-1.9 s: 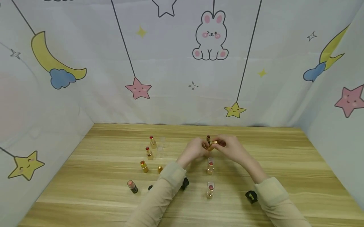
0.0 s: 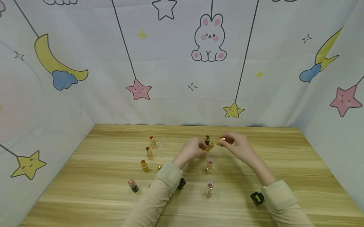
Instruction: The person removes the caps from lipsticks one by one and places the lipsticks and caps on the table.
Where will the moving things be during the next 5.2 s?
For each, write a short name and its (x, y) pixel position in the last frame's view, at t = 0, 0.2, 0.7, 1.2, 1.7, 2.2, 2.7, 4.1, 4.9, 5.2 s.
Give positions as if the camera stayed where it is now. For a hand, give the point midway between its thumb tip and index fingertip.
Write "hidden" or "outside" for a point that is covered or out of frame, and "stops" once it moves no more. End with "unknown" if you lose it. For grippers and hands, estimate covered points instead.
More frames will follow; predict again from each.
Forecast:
gold lipstick cap: (221, 141) (222, 142) (222, 145) (223, 150) (223, 151) (222, 151) (222, 151) hidden hidden hidden
left hand: (203, 151) (203, 151) (202, 152) (203, 154) (203, 154) (202, 154) (202, 154) (201, 155) (208, 163) (207, 166)
right hand: (215, 139) (217, 140) (218, 144) (217, 149) (217, 151) (216, 152) (216, 151) (210, 147) (202, 157) (201, 159)

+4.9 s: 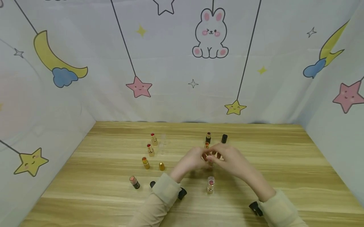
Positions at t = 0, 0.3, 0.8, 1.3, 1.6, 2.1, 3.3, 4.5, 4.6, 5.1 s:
red lipstick in rose-gold tube: (210, 164) (210, 164) (209, 164) (208, 162) (207, 160) (207, 159) stops
clear lipstick cap: (211, 160) (211, 160) (211, 160) (212, 159) (212, 157) (214, 157) (221, 152) (231, 154) (231, 155) (231, 157)
right hand: (203, 155) (203, 156) (203, 157) (206, 155) (209, 152) (213, 152) (220, 149) (229, 149) (229, 150) (227, 155)

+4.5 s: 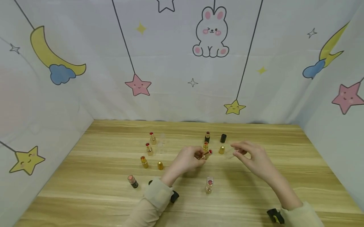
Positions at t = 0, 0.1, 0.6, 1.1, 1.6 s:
clear lipstick cap: (230, 154) (230, 155) (230, 157) (229, 161) (228, 162)
right hand: (228, 149) (228, 150) (226, 155) (223, 159) (222, 160)

